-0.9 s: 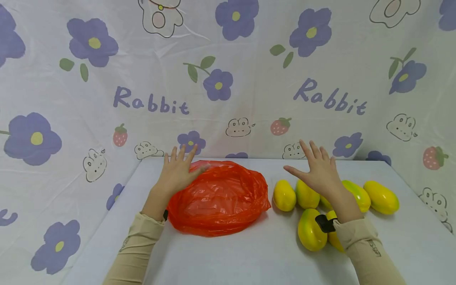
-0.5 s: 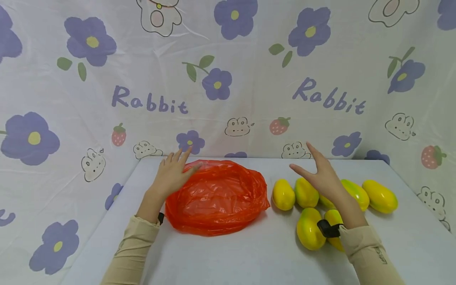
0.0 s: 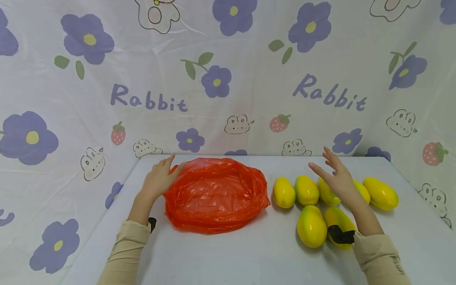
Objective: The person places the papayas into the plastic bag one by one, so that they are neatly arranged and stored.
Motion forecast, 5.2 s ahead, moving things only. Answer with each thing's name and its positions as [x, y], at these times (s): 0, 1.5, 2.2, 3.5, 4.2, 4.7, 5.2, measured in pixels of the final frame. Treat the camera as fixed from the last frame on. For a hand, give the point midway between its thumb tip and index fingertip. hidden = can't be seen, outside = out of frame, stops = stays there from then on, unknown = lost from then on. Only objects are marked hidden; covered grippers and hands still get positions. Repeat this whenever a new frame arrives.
yellow papaya: [380, 194] [380, 194] [380, 194] [381, 193] [384, 193] [374, 177] [343, 165]
left hand: [187, 158] [179, 176] stops
right hand: [314, 154] [368, 170] [378, 179] [377, 186] [379, 187] [370, 172] [341, 160]

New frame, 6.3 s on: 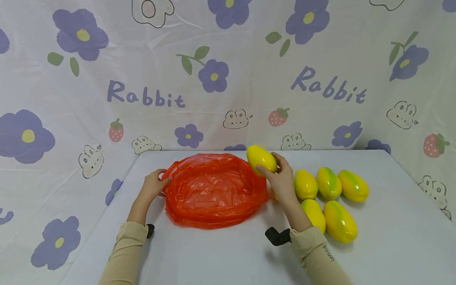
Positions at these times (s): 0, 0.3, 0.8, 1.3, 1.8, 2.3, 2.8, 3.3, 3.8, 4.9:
yellow papaya: [261, 161] [243, 167] [223, 176] [210, 182] [202, 186] [195, 191] [190, 194] [185, 197] stops
right hand: [267, 157] [249, 163] [230, 170] [218, 176] [210, 179] [203, 184] [199, 185] stops

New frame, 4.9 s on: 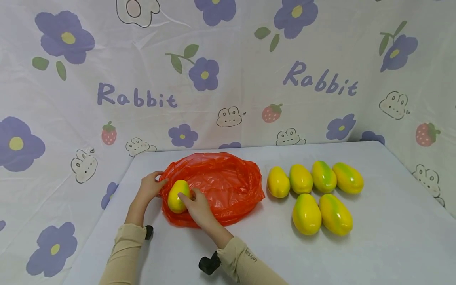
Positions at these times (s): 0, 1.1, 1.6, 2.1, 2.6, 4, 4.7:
right hand: [192, 186] [207, 175] [221, 167] [235, 163] [250, 160] [304, 168] [328, 171]

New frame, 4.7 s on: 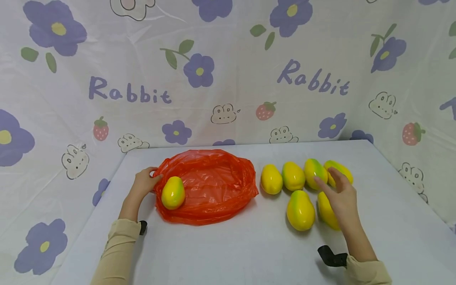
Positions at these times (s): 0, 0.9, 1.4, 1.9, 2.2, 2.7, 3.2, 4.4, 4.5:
yellow papaya: [328, 211] [328, 211] [333, 211] [333, 210] [334, 209] [333, 199] [325, 187] [272, 165] [267, 164]
right hand: [320, 169] [334, 184] [329, 186] [326, 187] [328, 186] [327, 177] [321, 166] [271, 147] [266, 147]

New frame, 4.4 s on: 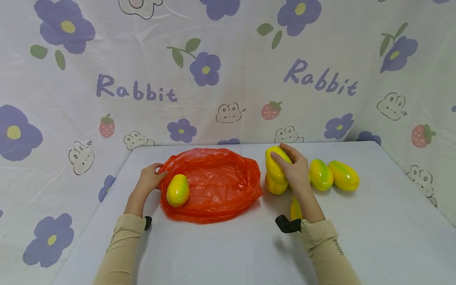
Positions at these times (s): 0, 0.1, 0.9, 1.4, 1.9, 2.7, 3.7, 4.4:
yellow papaya: [279, 165] [273, 164] [245, 168] [233, 171] [220, 176] [203, 186] [200, 191] [199, 191]
right hand: [276, 147] [272, 147] [244, 151] [233, 154] [221, 160] [206, 167] [205, 171] [204, 172]

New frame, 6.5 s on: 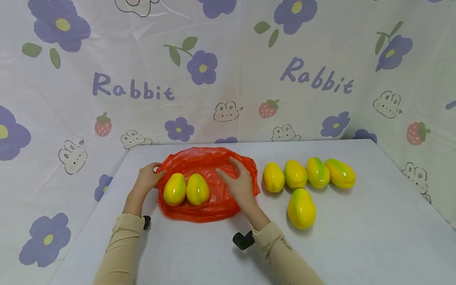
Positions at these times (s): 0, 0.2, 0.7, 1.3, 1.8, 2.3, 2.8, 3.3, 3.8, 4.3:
yellow papaya: [302, 209] [302, 209] [302, 209] [302, 209] [302, 209] [302, 209] [301, 209] [301, 209] [303, 207] [301, 198]
right hand: [228, 161] [234, 161] [250, 163] [268, 169] [285, 170] [297, 177] [298, 182] [297, 185] [301, 184] [298, 175]

